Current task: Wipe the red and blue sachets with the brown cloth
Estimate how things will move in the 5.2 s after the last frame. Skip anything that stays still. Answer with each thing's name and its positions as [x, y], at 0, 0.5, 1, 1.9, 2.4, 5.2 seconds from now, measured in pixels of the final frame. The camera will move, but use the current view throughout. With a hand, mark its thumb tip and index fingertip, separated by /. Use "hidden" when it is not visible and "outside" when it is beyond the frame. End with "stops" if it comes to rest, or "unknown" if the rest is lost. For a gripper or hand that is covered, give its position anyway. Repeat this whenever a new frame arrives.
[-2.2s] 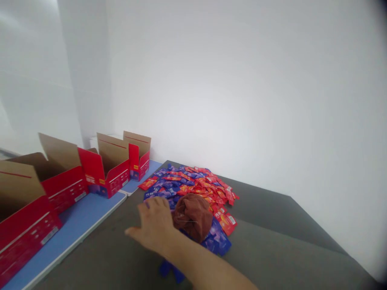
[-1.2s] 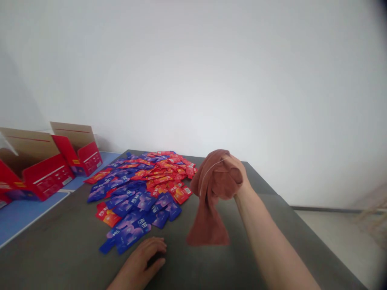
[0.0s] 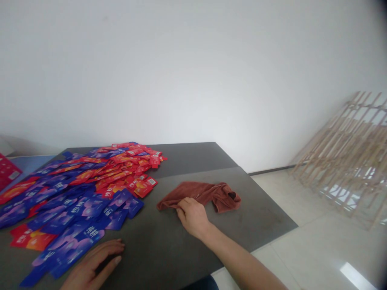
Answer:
brown cloth: [201, 194] [172, 244] [167, 244] [164, 244] [164, 242] [130, 229]
left hand: [119, 260]/[124, 251] [103, 271]/[119, 250] [137, 264]/[142, 247] [129, 261]/[139, 254] [129, 262]/[139, 257] unknown
right hand: [178, 211]/[177, 213] [133, 219]/[137, 222] [129, 233]/[118, 223] [145, 213]/[148, 221] [143, 209]/[141, 214] [193, 184]/[196, 186]

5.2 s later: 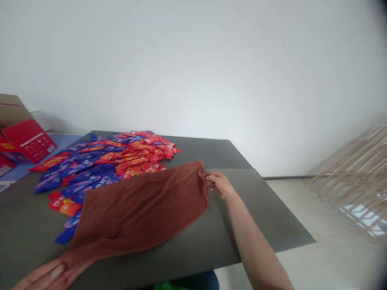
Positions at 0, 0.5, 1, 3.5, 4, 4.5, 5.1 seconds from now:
brown cloth: [144, 211] [154, 211] [168, 204] [152, 224] [153, 226] [122, 248] [125, 246]
right hand: [205, 178]/[208, 181] [223, 188]/[226, 191] [162, 241]/[170, 232] [216, 176]/[224, 177] [207, 176]/[209, 178] [129, 201]/[129, 189] [100, 216]/[108, 196]

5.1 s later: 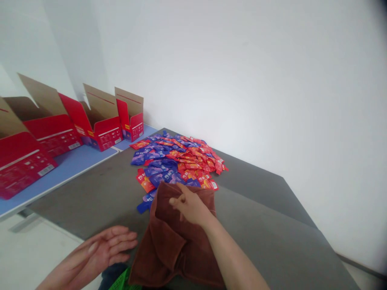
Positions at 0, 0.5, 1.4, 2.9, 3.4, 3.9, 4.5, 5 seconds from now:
brown cloth: [180, 238] [180, 237] [179, 238] [186, 229] [234, 245] [239, 243] [242, 243] [251, 240]
right hand: [171, 201]/[174, 185] [180, 186]/[181, 188] [179, 194]/[178, 193] [222, 230]/[222, 234] [269, 238]/[274, 246] [253, 204]/[255, 200] [245, 230]/[252, 236] [236, 261]/[232, 255]

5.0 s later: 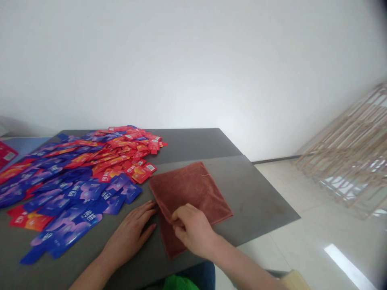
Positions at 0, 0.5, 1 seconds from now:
right hand: [177, 227]/[172, 225] [224, 216]/[224, 210] [236, 211]/[232, 212]

